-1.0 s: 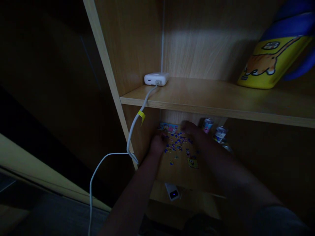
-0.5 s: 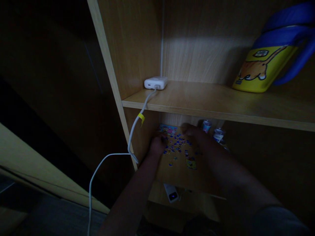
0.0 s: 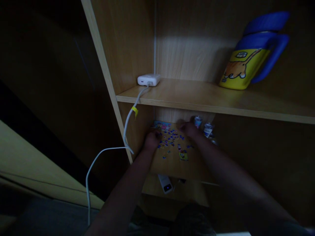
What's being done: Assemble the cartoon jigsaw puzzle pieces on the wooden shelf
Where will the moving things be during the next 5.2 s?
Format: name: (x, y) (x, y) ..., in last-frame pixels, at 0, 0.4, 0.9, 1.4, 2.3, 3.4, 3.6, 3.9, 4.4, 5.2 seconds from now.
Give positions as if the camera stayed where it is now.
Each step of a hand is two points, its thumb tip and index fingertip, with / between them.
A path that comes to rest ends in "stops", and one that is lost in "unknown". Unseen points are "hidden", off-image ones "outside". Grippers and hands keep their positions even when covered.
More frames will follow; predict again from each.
right hand: (181, 130)/(180, 131) (186, 142)/(185, 143) (184, 144)/(183, 144) (198, 137)/(195, 137) (187, 146)/(182, 148) (188, 145)/(184, 146) (188, 145)/(185, 147) stops

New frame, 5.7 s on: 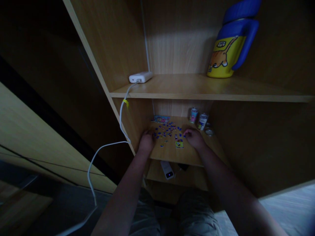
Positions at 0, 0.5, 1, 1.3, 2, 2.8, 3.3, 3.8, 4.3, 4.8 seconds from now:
left hand: (152, 136)/(154, 134) (153, 135)/(156, 135) (156, 138)/(160, 136) (158, 138)/(160, 137) (159, 137)/(159, 140) (162, 132)/(164, 132) (170, 127)/(169, 129) (172, 126)/(171, 128) (176, 132)/(176, 129) (177, 134)/(180, 134)
right hand: (187, 134)/(184, 136) (187, 135)/(184, 136) (187, 135)/(184, 136) (187, 135)/(184, 136) (187, 135)/(184, 136) (189, 133)/(186, 133) (189, 131)/(187, 132) (188, 131)/(186, 132) (184, 134)/(180, 135) (179, 134)/(178, 134)

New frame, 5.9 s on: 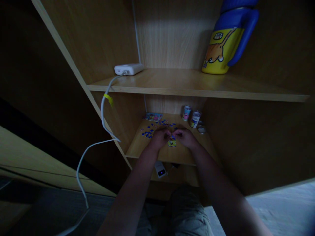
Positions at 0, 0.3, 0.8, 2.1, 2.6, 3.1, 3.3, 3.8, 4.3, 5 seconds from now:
left hand: (169, 136)/(170, 137) (169, 136)/(171, 137) (169, 137)/(171, 138) (176, 143)/(174, 139) (176, 143)/(174, 137) stops

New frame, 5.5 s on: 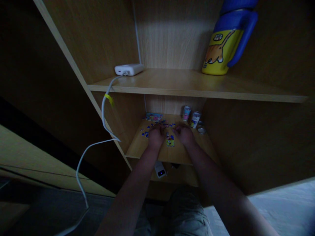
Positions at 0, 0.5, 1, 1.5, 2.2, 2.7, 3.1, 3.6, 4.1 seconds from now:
left hand: (161, 129)/(164, 129) (171, 135)/(170, 135) (175, 142)/(171, 138) (172, 135)/(170, 135) (155, 125)/(158, 124) (147, 121)/(152, 124) (144, 136)/(145, 138) (148, 141)/(148, 143) (153, 147)/(150, 146)

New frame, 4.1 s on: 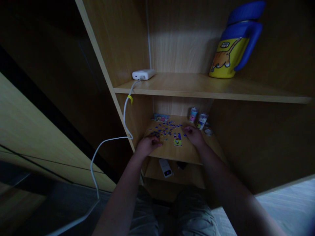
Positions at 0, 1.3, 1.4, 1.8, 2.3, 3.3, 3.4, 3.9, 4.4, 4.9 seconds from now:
left hand: (162, 145)/(159, 144) (160, 144)/(158, 144) (160, 144)/(157, 144) (160, 143)/(156, 144) (160, 142)/(155, 145) (158, 139)/(156, 141) (158, 139)/(156, 141) (157, 139)/(156, 141) (158, 139)/(156, 141) (163, 130)/(164, 131)

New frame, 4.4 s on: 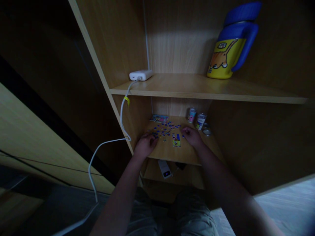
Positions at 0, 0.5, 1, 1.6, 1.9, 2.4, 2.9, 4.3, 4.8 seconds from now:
small pink, white and blue puzzle piece: hidden hidden hidden (169, 125) (170, 125) (175, 128) (175, 129) (175, 135) (175, 135)
left hand: (156, 140)/(155, 142) (161, 131)/(162, 132) (167, 128)/(165, 130) (168, 126)/(167, 127) (172, 125)/(170, 126) (176, 130)/(174, 128) (176, 131)/(172, 130) (176, 139)/(172, 136) (176, 139)/(174, 136)
right hand: (182, 130)/(182, 133) (181, 131)/(181, 133) (181, 130)/(181, 133) (181, 131)/(181, 133) (177, 132)/(177, 134) (176, 131)/(176, 132) (177, 131)/(177, 132) stops

